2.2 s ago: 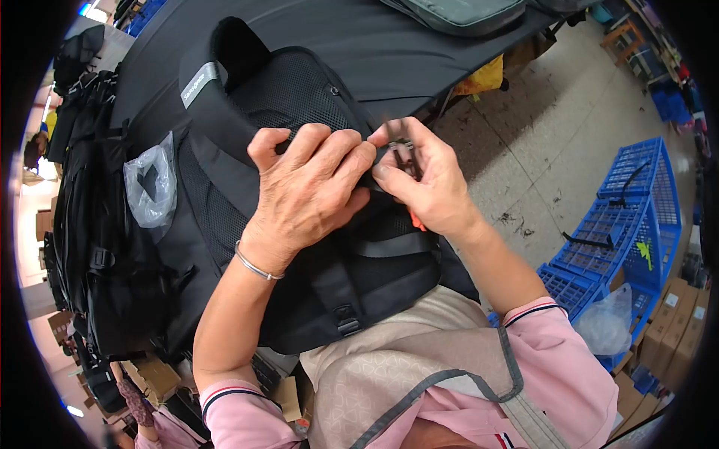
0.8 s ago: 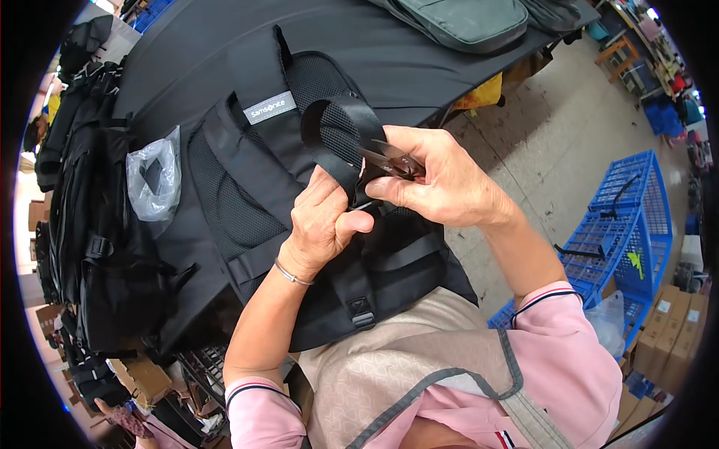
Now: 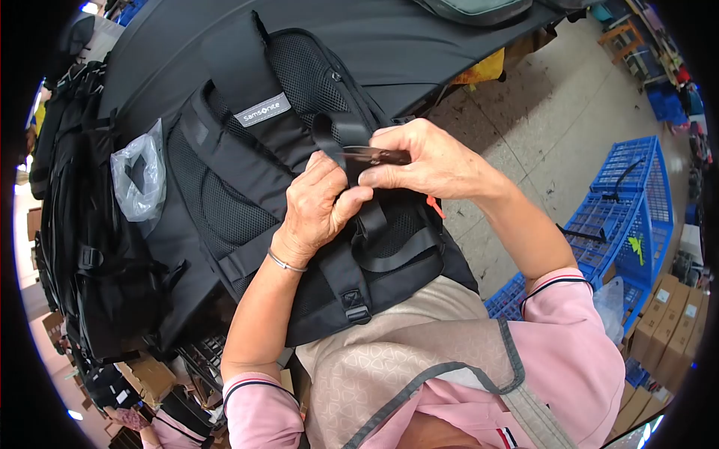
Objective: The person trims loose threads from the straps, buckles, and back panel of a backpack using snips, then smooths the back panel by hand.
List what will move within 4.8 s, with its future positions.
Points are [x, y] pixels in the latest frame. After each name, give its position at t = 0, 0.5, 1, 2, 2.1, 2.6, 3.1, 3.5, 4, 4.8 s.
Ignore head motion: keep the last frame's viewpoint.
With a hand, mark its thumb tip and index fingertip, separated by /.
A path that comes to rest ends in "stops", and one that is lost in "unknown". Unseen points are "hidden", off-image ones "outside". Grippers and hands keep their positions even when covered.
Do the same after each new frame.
black Samsonite backpack: [306, 185] [306, 195] [297, 251] [309, 216] [303, 205] [302, 206] [301, 205] [300, 207] [282, 204] [252, 221]
thread snips with orange cord: [376, 156] [400, 178] [617, 143] [427, 135] [353, 288] [373, 246] [372, 264] [382, 245] [380, 249] [336, 93]
left hand: [373, 183]/[351, 183] [356, 151]/[342, 168] [348, 163]/[355, 131] [367, 244]/[357, 247] [367, 245]/[359, 252] [360, 269]/[350, 234] [350, 257]/[350, 234] [359, 262]/[364, 240] [346, 270]/[356, 254] [344, 394]/[341, 382]
right hand: [363, 184]/[378, 175] [384, 197]/[392, 179] [640, 112]/[571, 114] [399, 187]/[395, 181] [377, 288]/[362, 278] [380, 248]/[381, 239] [378, 252]/[379, 244] [377, 255]/[385, 245] [363, 268]/[380, 259] [308, 134]/[328, 115]

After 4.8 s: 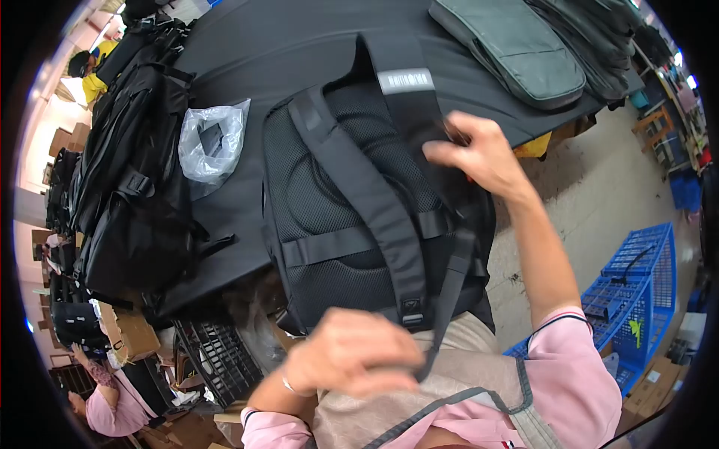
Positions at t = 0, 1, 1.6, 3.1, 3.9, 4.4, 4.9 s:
black Samsonite backpack: [376, 202] [369, 190] [355, 175] [356, 182] [369, 205] [368, 207] [377, 211]
thread snips with orange cord: [455, 134] [377, 110] [340, 79] [337, 95] [517, 129] [414, 216] [426, 224]
left hand: [414, 369]/[411, 359] [315, 153]/[338, 125] [327, 99]/[311, 91] [332, 120]/[321, 93] [413, 317]/[444, 290] [405, 277]/[388, 243] [400, 256]/[389, 239]
right hand: [428, 156]/[441, 148] [367, 117]/[378, 129] [334, 88]/[345, 76] [337, 99]/[349, 88] [496, 119]/[490, 129] [388, 226]/[396, 221] [420, 231]/[420, 214]

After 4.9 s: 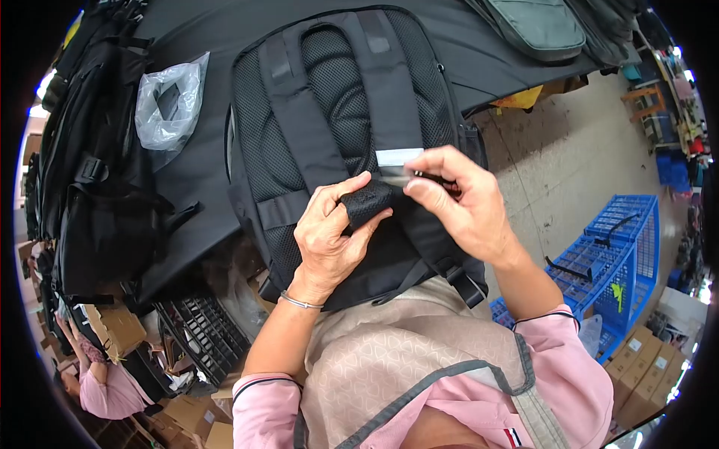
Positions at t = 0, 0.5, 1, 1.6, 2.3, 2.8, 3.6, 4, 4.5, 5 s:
black Samsonite backpack: [354, 163] [353, 162] [360, 161] [361, 156] [359, 153] [360, 156] [361, 154] [362, 155] [379, 155] [372, 157]
thread snips with orange cord: [416, 177] [409, 195] [443, 195] [420, 200] [439, 181] [404, 188] [420, 180] [419, 181] [437, 246] [423, 170]
left hand: [383, 214]/[370, 196] [384, 213]/[376, 201] [366, 219]/[400, 200] [401, 222]/[369, 179] [398, 217]/[375, 181] [394, 218]/[370, 185] [397, 214]/[373, 175] [398, 218]/[377, 179] [423, 264]/[396, 193] [413, 235]/[413, 217]
right hand: [409, 187]/[408, 166] [405, 201]/[413, 189] [428, 204]/[429, 222] [390, 212]/[391, 209] [418, 205]/[428, 156] [427, 166]/[422, 156] [425, 191]/[437, 174] [425, 187]/[436, 172] [440, 231]/[426, 207] [406, 187]/[398, 192]

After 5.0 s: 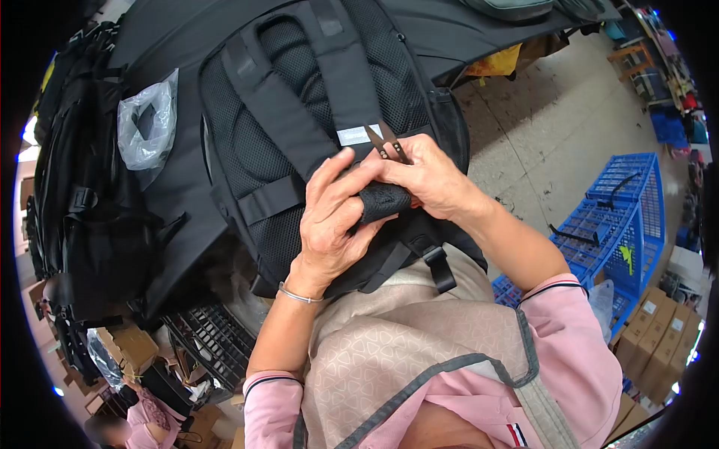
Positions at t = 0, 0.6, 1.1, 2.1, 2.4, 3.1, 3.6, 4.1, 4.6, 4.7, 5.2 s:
black Samsonite backpack: [335, 140] [333, 142] [281, 178] [300, 182] [220, 253] [302, 157] [306, 158] stops
thread snips with orange cord: [385, 145] [400, 189] [360, 199] [306, 260] [308, 252] [329, 200] [330, 203] [329, 205] [332, 195] [331, 200] [352, 186]
left hand: [387, 213]/[381, 195] [382, 213]/[360, 210] [270, 307]/[273, 270] [88, 400]/[88, 396] [113, 359]/[109, 325] [288, 228]/[298, 218] [302, 222]/[305, 212] [300, 217]/[303, 206] [303, 216]/[308, 206] [303, 215]/[308, 205] [295, 217]/[293, 208]
right hand: [369, 165]/[364, 172] [403, 189]/[410, 183] [342, 220]/[336, 193] [310, 261]/[301, 248] [301, 261]/[297, 252] [322, 215]/[327, 188] [330, 215]/[336, 193] [330, 211]/[334, 190] [334, 205]/[341, 188] [334, 208]/[340, 193] [341, 200]/[350, 176]

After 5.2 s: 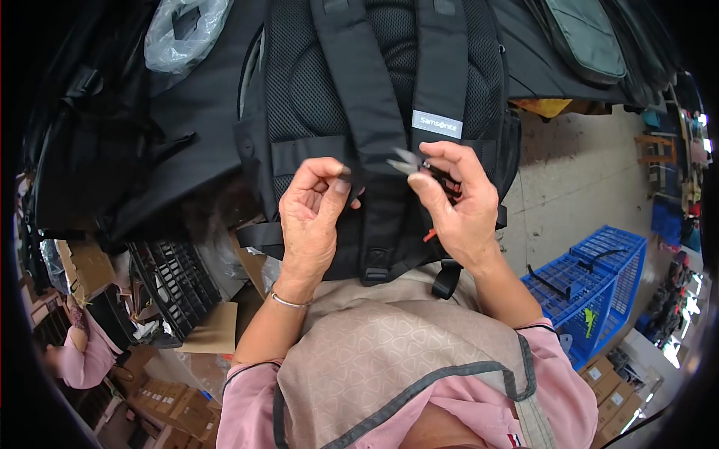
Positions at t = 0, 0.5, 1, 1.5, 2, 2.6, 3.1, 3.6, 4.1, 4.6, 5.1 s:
black Samsonite backpack: [377, 123] [381, 126] [382, 127] [355, 91] [358, 66] [361, 72] [385, 93] [413, 117] [407, 113] [402, 115] [409, 112]
thread snips with orange cord: [422, 169] [391, 191] [395, 186] [428, 108] [358, 131] [351, 131] [437, 121] [431, 182] [424, 190] [428, 169] [457, 158]
small black elastic strap loop: hidden hidden hidden hidden hidden [190, 19] [284, 52] [386, 169] [387, 163] [389, 158] [408, 176]
left hand: [346, 179]/[344, 169] [344, 190]/[327, 204] [348, 187]/[333, 197] [292, 131]/[297, 110] [195, 19]/[193, 16] [184, 15]/[183, 13] [255, 61]/[272, 39] [390, 187]/[381, 154] [386, 185]/[369, 141] [388, 180]/[378, 143] [394, 174]/[411, 161]
right hand: [407, 180]/[422, 158] [382, 199]/[399, 184] [388, 191]/[400, 182] [382, 133]/[367, 130] [342, 147]/[333, 158] [340, 149]/[326, 158] [397, 140]/[394, 135] [416, 186]/[421, 161] [410, 195]/[419, 164] [397, 185]/[401, 166] [420, 187]/[418, 181]

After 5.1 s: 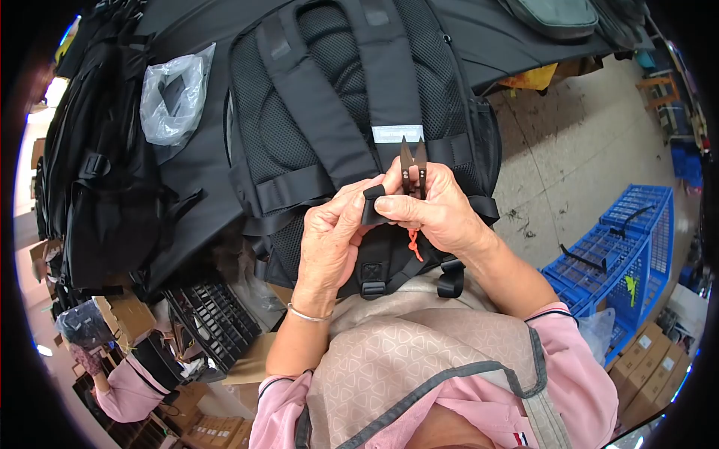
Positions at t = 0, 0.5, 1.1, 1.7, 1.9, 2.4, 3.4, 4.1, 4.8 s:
thread snips with orange cord: [413, 167] [408, 183] [377, 155] [439, 114] [547, 112] [565, 100] [649, 128] [444, 133] [469, 115]
small black elastic strap loop: [373, 195] [369, 203] [374, 165] [379, 126] [378, 150] hidden hidden hidden hidden
left hand: [359, 197]/[378, 179] [355, 200]/[349, 194] [332, 201]/[330, 198] [372, 145]/[372, 115] [383, 155]/[369, 149] [368, 282]/[390, 267] [334, 195]/[358, 159] [399, 183]/[381, 133] [389, 186]/[386, 146]
right hand: [381, 204]/[382, 199] [370, 212]/[387, 204] [352, 194]/[350, 172] [393, 126]/[393, 127] [502, 98]/[496, 100] [563, 95]/[550, 94] [637, 116]/[633, 100] [408, 150]/[408, 150] [420, 159]/[430, 148]

